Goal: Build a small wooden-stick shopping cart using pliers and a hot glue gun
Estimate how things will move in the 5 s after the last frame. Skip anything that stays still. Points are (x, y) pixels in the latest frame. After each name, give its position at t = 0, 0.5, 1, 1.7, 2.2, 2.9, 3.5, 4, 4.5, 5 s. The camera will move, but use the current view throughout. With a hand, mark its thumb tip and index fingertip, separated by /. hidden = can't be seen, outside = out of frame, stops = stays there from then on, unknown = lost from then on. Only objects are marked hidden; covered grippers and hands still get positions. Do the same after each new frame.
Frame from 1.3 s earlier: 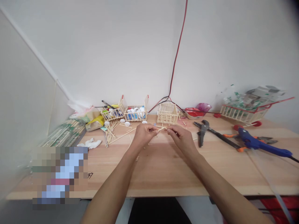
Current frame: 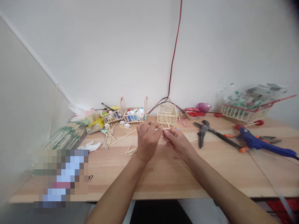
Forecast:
U-shaped wooden stick frame: (164, 129) (166, 129) (163, 128) (165, 127) (164, 127) (163, 128) (162, 131) (160, 136) stops
left hand: (162, 130)/(162, 130) (164, 130)/(165, 124) (149, 123)/(150, 128) (153, 126)/(153, 125) (156, 127)/(156, 124) (155, 127)/(155, 126) (154, 126)/(154, 126) (152, 132)/(152, 131) stops
right hand: (164, 130)/(165, 134) (166, 129)/(167, 133) (169, 127)/(171, 132) (170, 126)/(171, 129) (170, 127)/(170, 128) (175, 123)/(174, 120) (174, 126)/(172, 125) (169, 133)/(167, 133) stops

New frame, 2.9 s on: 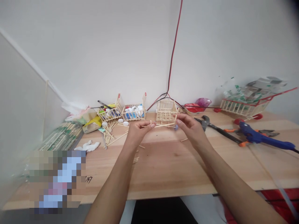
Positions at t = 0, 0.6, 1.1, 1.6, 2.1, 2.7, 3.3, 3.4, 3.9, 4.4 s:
U-shaped wooden stick frame: (164, 125) (163, 128) (160, 133) (160, 134) (159, 134) (163, 129) (167, 128) stops
left hand: (156, 124)/(155, 123) (154, 124)/(154, 123) (151, 129)/(152, 129) (151, 130)/(152, 130) (151, 129)/(151, 130) (153, 126)/(152, 125) (145, 118)/(146, 117) (146, 119)/(146, 117) (156, 127)/(155, 125) (157, 126)/(156, 128)
right hand: (176, 120)/(174, 117) (175, 123)/(173, 121) (170, 130)/(168, 130) (170, 131)/(168, 131) (170, 130)/(167, 129) (166, 131)/(164, 128) (167, 128)/(168, 129) stops

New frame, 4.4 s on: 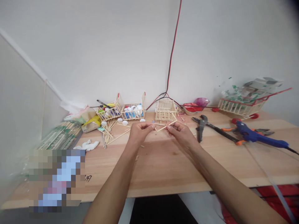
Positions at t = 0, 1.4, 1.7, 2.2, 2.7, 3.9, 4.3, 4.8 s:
U-shaped wooden stick frame: (166, 126) (171, 124) (171, 124) (167, 135) (168, 137) (168, 134) (163, 135) (161, 136)
left hand: (156, 126)/(155, 127) (160, 126)/(161, 126) (155, 122)/(158, 119) (155, 123)/(155, 118) (157, 125)/(160, 121) (158, 125)/(157, 126) (164, 128)/(162, 135) (163, 129)/(162, 132)
right hand: (167, 126)/(167, 128) (168, 125)/(166, 126) (168, 125)/(165, 125) (165, 132)/(165, 138) (166, 133)/(168, 141) (167, 131)/(167, 138) (162, 133)/(158, 140) (167, 126)/(165, 120)

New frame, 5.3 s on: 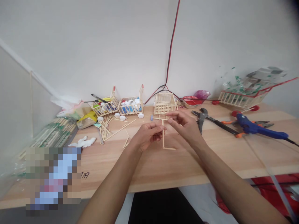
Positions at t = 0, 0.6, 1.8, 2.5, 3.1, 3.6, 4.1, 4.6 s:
right hand: (168, 120)/(167, 115) (169, 121)/(166, 119) (169, 121)/(166, 120) (169, 121)/(166, 120) (169, 120)/(166, 121) (179, 112)/(166, 115) (169, 121)/(165, 120) (169, 121)/(166, 122)

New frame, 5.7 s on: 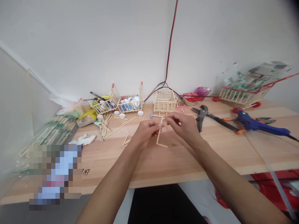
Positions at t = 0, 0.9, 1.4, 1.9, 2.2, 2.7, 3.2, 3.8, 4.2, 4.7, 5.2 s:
U-shaped wooden stick frame: (159, 131) (159, 131) (160, 131) (160, 131) (160, 131) (160, 130) (160, 130) (160, 130) (160, 130) (154, 126) (148, 121)
left hand: (166, 125)/(164, 128) (165, 125)/(165, 127) (166, 124)/(165, 127) (166, 124)/(165, 127) (166, 124)/(164, 127) (166, 124)/(164, 127) (166, 124)/(165, 127) (166, 125)/(164, 127) (166, 124)/(164, 127) (160, 120)/(158, 123) (151, 115)/(150, 117)
right hand: (168, 119)/(165, 120) (168, 119)/(165, 120) (168, 119)/(165, 120) (168, 119)/(165, 119) (168, 119)/(165, 119) (168, 119)/(166, 120) (168, 118)/(164, 118) (168, 118)/(163, 117) (168, 117)/(163, 113) (180, 112)/(175, 111) (168, 117)/(166, 118)

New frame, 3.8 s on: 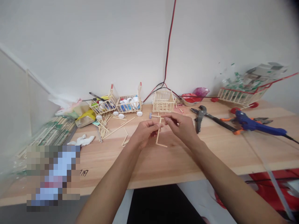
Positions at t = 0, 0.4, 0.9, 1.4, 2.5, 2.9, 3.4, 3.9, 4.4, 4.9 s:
U-shaped wooden stick frame: (159, 131) (159, 130) (153, 127) (146, 121) (147, 121) (147, 122) (147, 121) (152, 125) (154, 127) (156, 130)
left hand: (165, 125)/(163, 127) (164, 125)/(163, 127) (158, 120)/(157, 123) (150, 116)/(149, 117) (151, 116)/(150, 118) (151, 116)/(150, 118) (150, 116)/(150, 118) (156, 119)/(155, 121) (160, 122)/(158, 124) (163, 124)/(160, 127)
right hand: (166, 118)/(162, 118) (166, 118)/(162, 114) (178, 112)/(174, 112) (167, 118)/(165, 119) (157, 131)/(158, 134) (159, 129)/(157, 133) (160, 126)/(162, 131) (167, 120)/(162, 115) (171, 112)/(168, 109) (164, 119)/(159, 113)

